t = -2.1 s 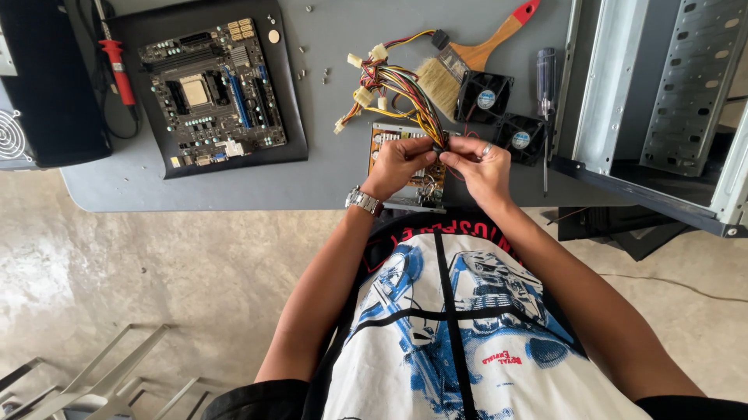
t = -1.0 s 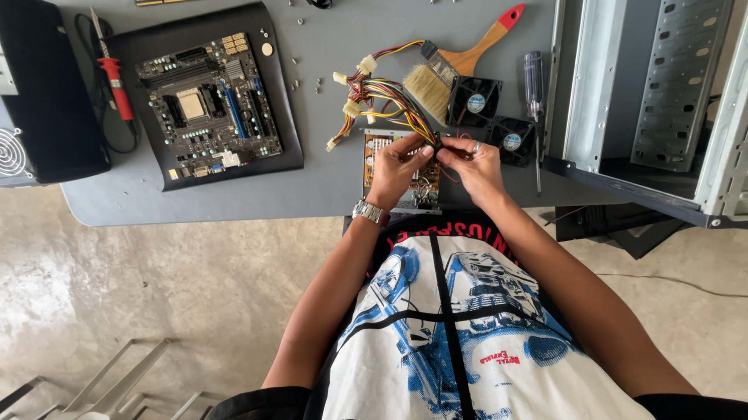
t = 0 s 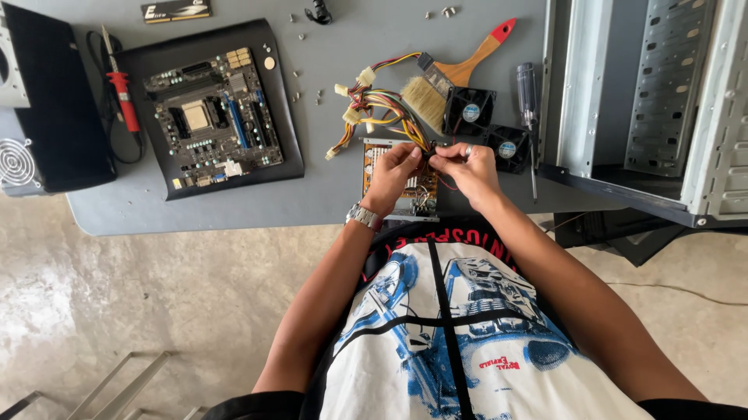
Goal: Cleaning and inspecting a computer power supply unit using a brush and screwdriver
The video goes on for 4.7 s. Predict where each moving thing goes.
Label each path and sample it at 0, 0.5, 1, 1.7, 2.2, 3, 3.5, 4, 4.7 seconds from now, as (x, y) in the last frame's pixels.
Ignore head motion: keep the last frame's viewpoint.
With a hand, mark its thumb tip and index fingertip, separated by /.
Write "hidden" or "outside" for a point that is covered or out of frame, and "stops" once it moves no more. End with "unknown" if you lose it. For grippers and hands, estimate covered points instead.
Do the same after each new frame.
left hand: (417, 151)/(423, 148) (431, 163)/(421, 143) (423, 157)/(420, 132) (423, 150)/(421, 132) (424, 151)/(422, 138) (430, 151)/(423, 137) (426, 162)/(424, 148) (431, 176)/(431, 168) (425, 190)/(432, 197)
right hand: (428, 157)/(437, 148) (432, 161)/(434, 141) (432, 152)/(432, 133) (432, 142)/(432, 127) (431, 152)/(435, 133) (461, 153)/(458, 152) (449, 172)/(463, 155) (443, 180)/(446, 163) (425, 199)/(423, 202)

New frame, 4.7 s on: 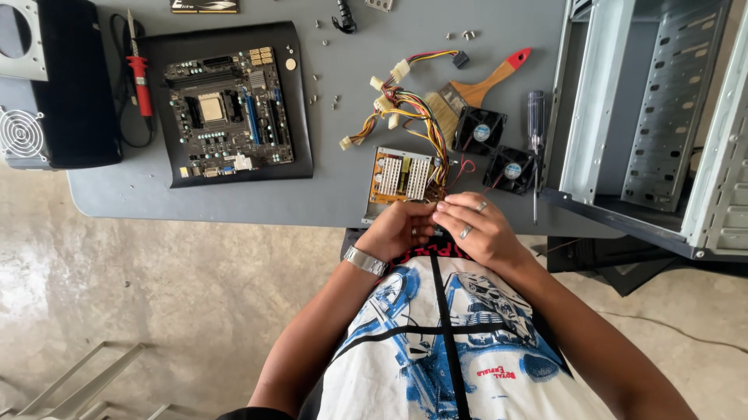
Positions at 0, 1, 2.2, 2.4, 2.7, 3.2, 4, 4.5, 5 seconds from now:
left hand: (433, 206)/(438, 213) (434, 175)/(429, 152) (435, 170)/(434, 160) (435, 170)/(435, 161) (442, 175)/(434, 162) (439, 168)/(434, 164) (446, 162)/(435, 166) (447, 161)/(436, 161) (437, 167)/(432, 163)
right hand: (436, 215)/(433, 217) (448, 175)/(454, 162) (440, 170)/(447, 157) (441, 169)/(448, 156) (444, 169)/(450, 155) (438, 178)/(444, 159) (440, 172)/(444, 160) (440, 164)/(437, 156) (433, 170)/(440, 161)

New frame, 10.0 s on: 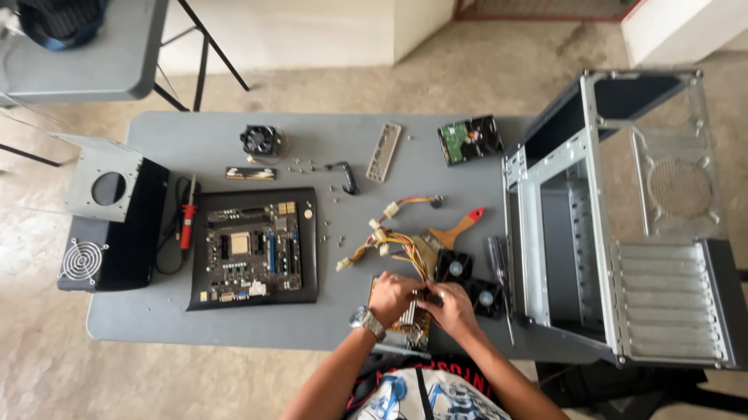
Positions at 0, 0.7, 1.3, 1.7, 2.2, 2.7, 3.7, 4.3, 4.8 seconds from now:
left hand: (421, 297)/(423, 290) (417, 301)/(419, 287) (408, 291)/(417, 288) (402, 293)/(405, 277) (411, 292)/(409, 276) (409, 288)/(408, 277) (409, 287)/(410, 276) (411, 289)/(409, 277) (416, 251)/(390, 262)
right hand: (418, 304)/(428, 281) (420, 305)/(423, 287) (415, 303)/(424, 285) (416, 298)/(425, 282) (411, 295)/(419, 280) (411, 297)/(418, 280) (415, 296)/(422, 281) (409, 298)/(419, 279) (426, 291)/(437, 285)

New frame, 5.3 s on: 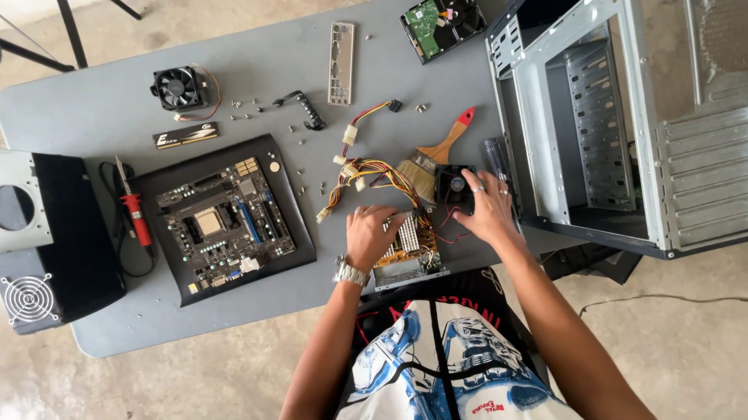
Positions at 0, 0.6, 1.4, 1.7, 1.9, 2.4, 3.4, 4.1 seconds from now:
black cooling fan: (457, 184) (473, 186) (413, 253) (378, 253) (360, 262) (377, 267) (462, 269) (396, 255)
black cooling fan: (489, 207) (489, 207) (489, 207) (489, 207) (485, 211) (487, 211) (469, 202) (472, 197)
left hand: (403, 218)/(398, 212) (346, 234)/(356, 257) (408, 274)/(398, 246) (372, 268)/(364, 248) (355, 277)/(347, 260) (372, 288)/(361, 274) (467, 213)/(469, 194) (380, 247)/(390, 239)
right hand: (456, 216)/(465, 172) (470, 182)/(484, 174) (420, 271)/(415, 247) (438, 247)/(426, 223) (480, 229)/(485, 199) (455, 253)/(456, 226) (468, 257)/(472, 254) (407, 266)/(405, 217)

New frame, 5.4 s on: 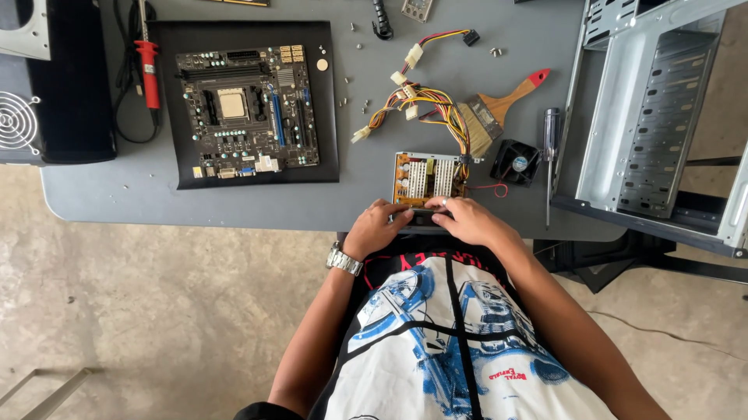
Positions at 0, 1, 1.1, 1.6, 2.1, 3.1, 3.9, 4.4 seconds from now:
open power supply unit with cables: (429, 190) (429, 190) (429, 190) (429, 190) (429, 194) (444, 176) (441, 175) (438, 199)
black cooling fan: (418, 217) (419, 218) (419, 218) (414, 218) (422, 222) (437, 189) (438, 192) (434, 213)
left hand: (408, 213)/(408, 209) (410, 210)/(412, 203) (408, 213)/(411, 205) (374, 210)/(378, 205) (399, 233)/(409, 210) (425, 171)/(413, 182) (436, 183)/(414, 168) (436, 199)/(420, 192)
right hand: (433, 217)/(428, 206) (429, 214)/(429, 212) (431, 217)/(430, 214) (431, 220)/(428, 216) (450, 240)/(437, 213) (459, 193)/(456, 171) (457, 200)/(452, 176) (456, 213)/(445, 186)

